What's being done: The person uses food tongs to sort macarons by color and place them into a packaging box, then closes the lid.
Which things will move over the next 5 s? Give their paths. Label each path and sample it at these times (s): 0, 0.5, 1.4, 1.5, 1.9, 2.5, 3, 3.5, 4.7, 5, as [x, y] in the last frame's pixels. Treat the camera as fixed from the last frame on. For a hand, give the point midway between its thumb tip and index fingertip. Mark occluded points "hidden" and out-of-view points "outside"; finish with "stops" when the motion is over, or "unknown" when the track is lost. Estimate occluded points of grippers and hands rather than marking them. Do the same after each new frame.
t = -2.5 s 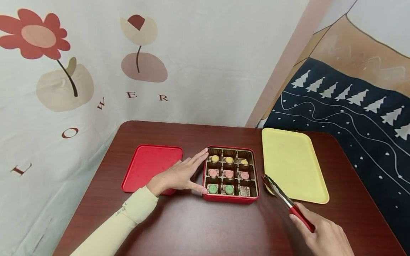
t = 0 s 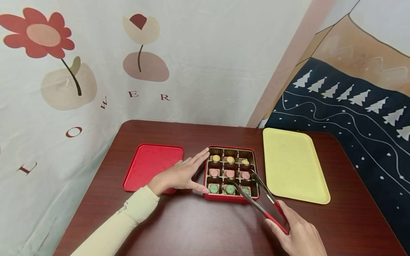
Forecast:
red-handled metal tongs: [268, 206] [274, 195] [309, 182] [314, 184] [340, 189] [351, 195] [350, 200] [350, 201] [350, 201] [357, 214]
right hand: [266, 213] [271, 205] [308, 192] [314, 193] [334, 203] [348, 212] [350, 217] [347, 218] [337, 199] [326, 194]

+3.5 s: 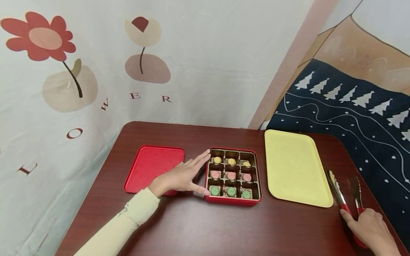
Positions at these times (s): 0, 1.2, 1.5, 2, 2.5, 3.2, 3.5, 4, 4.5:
red-handled metal tongs: [351, 204] [351, 204] [359, 219] stops
right hand: [351, 221] [340, 202] [328, 197] [303, 192] [284, 189] [273, 190] [270, 191] [264, 189] [258, 186]

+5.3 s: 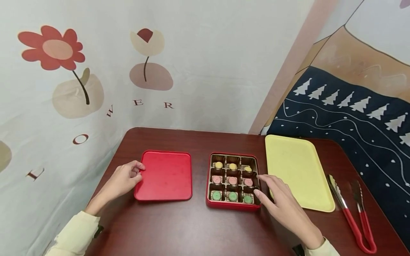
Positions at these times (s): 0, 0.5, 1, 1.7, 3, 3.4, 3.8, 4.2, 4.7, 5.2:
red square tin lid: [164, 176] [170, 165] [188, 161] [215, 168] [229, 168] [232, 167] [235, 162] [236, 164] [235, 169] [234, 172]
left hand: [137, 174] [141, 165] [159, 160] [186, 163] [199, 164] [200, 162] [200, 161] [199, 160] [202, 157] [206, 162]
right hand: [251, 184] [242, 180] [239, 174] [241, 171] [251, 171] [254, 170] [256, 173] [256, 173] [258, 174] [254, 173]

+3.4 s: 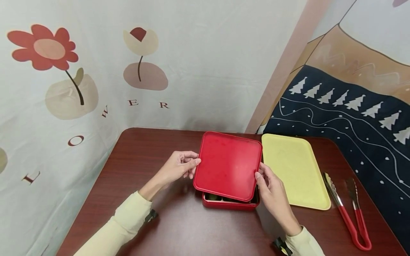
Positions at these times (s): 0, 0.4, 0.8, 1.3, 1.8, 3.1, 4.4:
red square tin lid: [228, 166] [231, 162] [233, 164] [232, 168] [230, 171] [231, 176] [228, 178]
left hand: [196, 162] [196, 160] [195, 160] [198, 157] [202, 162] [203, 165] [196, 193]
right hand: [250, 169] [252, 172] [252, 172] [254, 173] [250, 173] [249, 175] [247, 197]

